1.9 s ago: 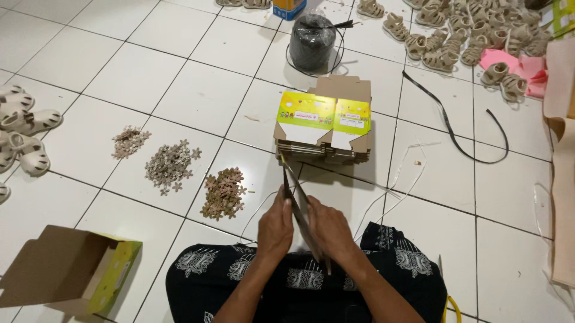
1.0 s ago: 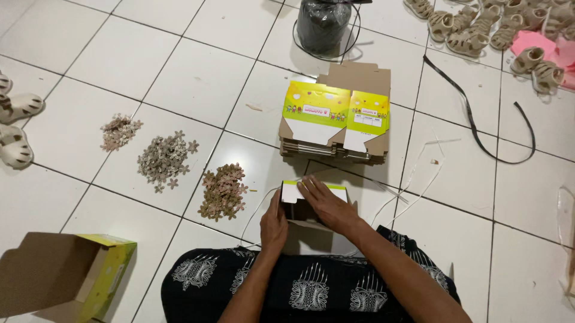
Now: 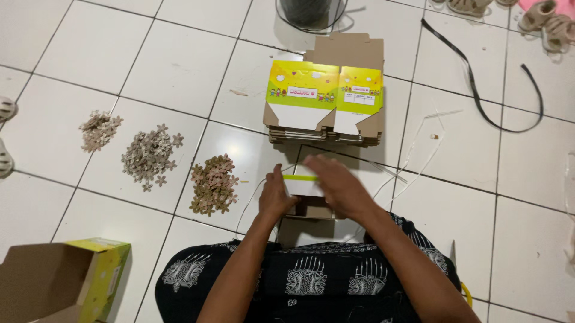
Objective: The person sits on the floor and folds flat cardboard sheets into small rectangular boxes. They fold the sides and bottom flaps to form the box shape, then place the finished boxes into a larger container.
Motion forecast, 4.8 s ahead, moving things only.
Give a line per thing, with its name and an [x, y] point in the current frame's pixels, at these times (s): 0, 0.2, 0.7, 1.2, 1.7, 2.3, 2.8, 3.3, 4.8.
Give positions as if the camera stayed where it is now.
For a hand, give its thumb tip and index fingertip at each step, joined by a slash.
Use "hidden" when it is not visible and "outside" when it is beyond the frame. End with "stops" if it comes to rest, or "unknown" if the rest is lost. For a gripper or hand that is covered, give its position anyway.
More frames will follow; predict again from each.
yellow-green cardboard shoe box: [85, 280] [85, 280] [85, 280] [85, 280] [85, 280] [85, 280] [85, 280] [85, 280] [73, 275]
yellow-green cardboard shoe box: [308, 196] [313, 197] [309, 195] [307, 195] [307, 197] [306, 196] [311, 194] [254, 185] [89, 264]
left hand: [298, 197]/[279, 160] [300, 200]/[275, 160] [304, 198]/[280, 165] [299, 193]/[273, 164] [302, 198]/[275, 175] [302, 199]/[275, 175] [312, 223]/[290, 167] [234, 204]/[242, 186] [68, 296]/[58, 298]
right hand: [319, 185]/[308, 164] [348, 198]/[355, 168] [318, 206]/[337, 180] [311, 216]/[335, 182] [317, 197]/[333, 187] [316, 195]/[332, 185] [322, 193]/[333, 184] [365, 199]/[323, 188] [133, 257]/[124, 251]

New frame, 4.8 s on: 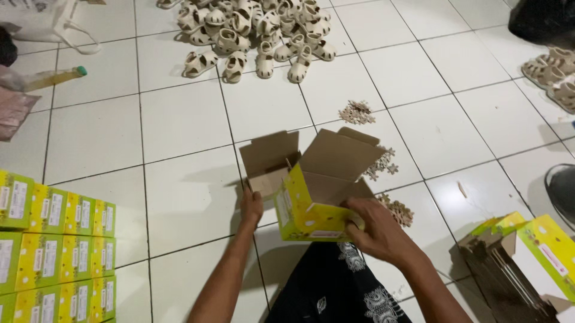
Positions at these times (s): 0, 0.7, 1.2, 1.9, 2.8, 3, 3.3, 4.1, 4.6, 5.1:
yellow-green cardboard shoe box: [268, 175] [258, 186] [267, 191] [280, 207] stops
yellow-green cardboard shoe box: [322, 197] [281, 176] [288, 177] [288, 174] hidden hidden hidden [298, 191] stops
yellow-green cardboard shoe box: [548, 258] [548, 258] [548, 258] [548, 258] [529, 270] [527, 269] [528, 270] [453, 298] [450, 314] [429, 320]
left hand: [259, 184]/[247, 175] [265, 200]/[258, 181] [260, 199]/[260, 186] [298, 197]/[293, 170] [521, 259]/[511, 228] [515, 258]/[510, 233] [500, 255]/[496, 245] outside/[484, 272] [457, 300]/[471, 275] [415, 302]/[430, 276]
right hand: [349, 226]/[342, 214] [295, 181]/[292, 176] [297, 178]/[295, 175] [429, 251]/[439, 233] outside outside outside outside outside/[509, 315] outside/[450, 296]

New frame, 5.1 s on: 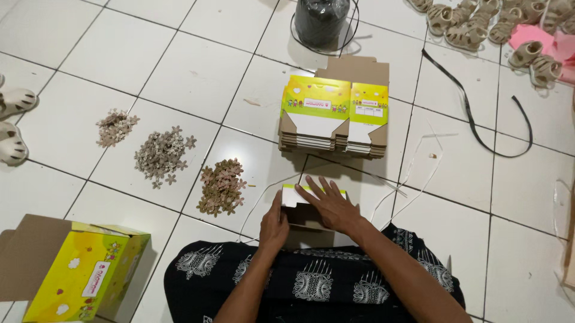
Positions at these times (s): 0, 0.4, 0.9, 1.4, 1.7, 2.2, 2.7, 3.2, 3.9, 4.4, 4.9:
yellow-green cardboard shoe box: [85, 272] [85, 272] [85, 272] [85, 272] [85, 272] [85, 272] [85, 272] [85, 272] [85, 272] [87, 247] [120, 249]
yellow-green cardboard shoe box: [313, 206] [316, 207] [321, 210] [321, 208] [324, 207] [324, 205] [326, 207] [304, 205] [286, 227] [125, 210] outside
left hand: [286, 214]/[278, 185] [313, 210]/[290, 172] [308, 214]/[286, 171] [311, 214]/[284, 178] [313, 209]/[289, 176] [312, 213]/[287, 191] [314, 211]/[276, 182] [277, 204]/[274, 191] [276, 231]/[269, 198] [90, 268]/[38, 264] [109, 270]/[59, 271]
right hand: [322, 211]/[297, 185] [321, 214]/[297, 190] [355, 189]/[365, 152] [313, 215]/[343, 180] [327, 229]/[347, 189] [323, 208]/[341, 195] [327, 199]/[343, 192] [357, 225]/[333, 215] [300, 242]/[298, 221] [226, 213]/[217, 201] [104, 216]/[100, 217]

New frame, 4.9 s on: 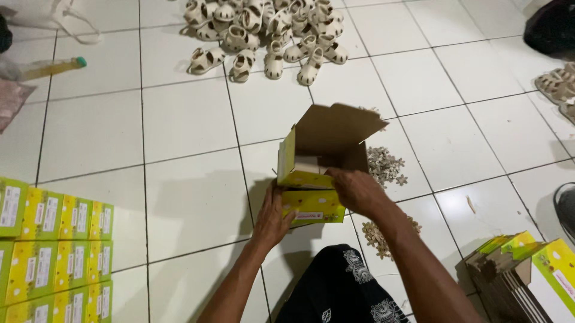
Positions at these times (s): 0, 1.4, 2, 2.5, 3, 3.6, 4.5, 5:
yellow-green cardboard shoe box: [310, 205] [308, 208] [296, 155] stops
yellow-green cardboard shoe box: [323, 160] [267, 109] stops
yellow-green cardboard shoe box: [553, 274] [553, 274] [553, 274] [565, 309] [562, 300] [555, 307] outside outside
left hand: [297, 211]/[281, 180] [316, 223]/[339, 210] [479, 269]/[475, 241] [515, 294]/[508, 251] [338, 172]/[334, 156] [521, 283]/[509, 261] outside/[504, 301] outside/[494, 294]
right hand: [337, 183]/[331, 179] [418, 263]/[420, 248] outside outside outside outside outside outside

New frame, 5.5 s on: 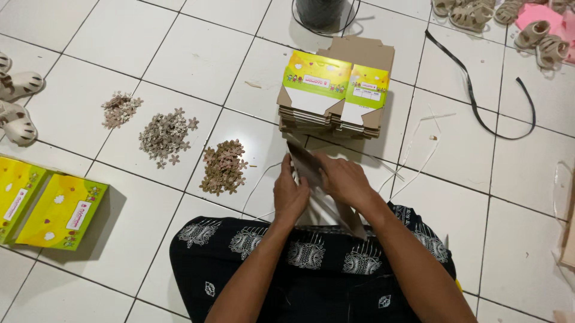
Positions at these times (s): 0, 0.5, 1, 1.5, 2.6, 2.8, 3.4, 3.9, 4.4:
yellow-green cardboard shoe box: [322, 187] [312, 168] [312, 183] [316, 188] [316, 189] [315, 191] [320, 181] [299, 166] [319, 172]
left hand: [302, 177]/[286, 155] [291, 178]/[279, 152] [310, 183]/[289, 146] [305, 192]/[285, 149] [312, 180]/[280, 159] [314, 188]/[285, 167] [311, 207]/[296, 160] [287, 176]/[287, 160] [290, 176]/[263, 157]
right hand: [322, 173]/[314, 155] [325, 165]/[302, 147] [324, 184]/[300, 162] [341, 177]/[342, 146] [325, 184]/[337, 176] [320, 190]/[336, 178] [335, 174]/[352, 170] [369, 166]/[330, 167] [309, 207]/[303, 190]

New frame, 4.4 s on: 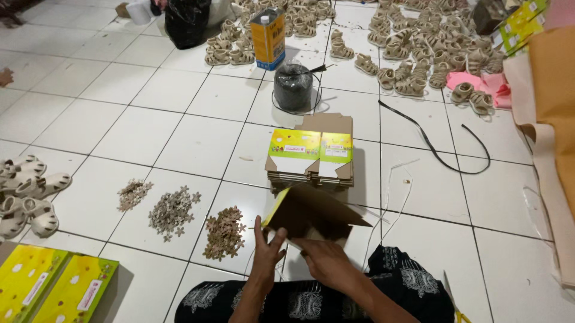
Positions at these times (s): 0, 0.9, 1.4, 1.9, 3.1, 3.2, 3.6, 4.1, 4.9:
yellow-green cardboard shoe box: hidden [84, 296] [84, 296] [80, 315] outside outside outside stops
yellow-green cardboard shoe box: [79, 289] [79, 289] [79, 289] [79, 283] [112, 294] [105, 302] outside outside outside
yellow-green cardboard shoe box: [29, 280] [29, 280] [38, 273] [97, 250] [146, 251] [145, 260] [171, 287] [163, 295] [163, 295]
yellow-green cardboard shoe box: [307, 224] [282, 227] hidden hidden [97, 222] [101, 227] [150, 251] [143, 253] [144, 257]
left hand: [281, 230]/[258, 219] [273, 237]/[240, 237] [43, 262]/outside [69, 288]/[36, 257] [105, 289]/[78, 274] [102, 284]/[47, 295] [125, 305]/[91, 301] [125, 305]/[90, 303] [164, 308]/[102, 284]
right hand: [302, 256]/[295, 242] [288, 239]/[292, 219] unknown

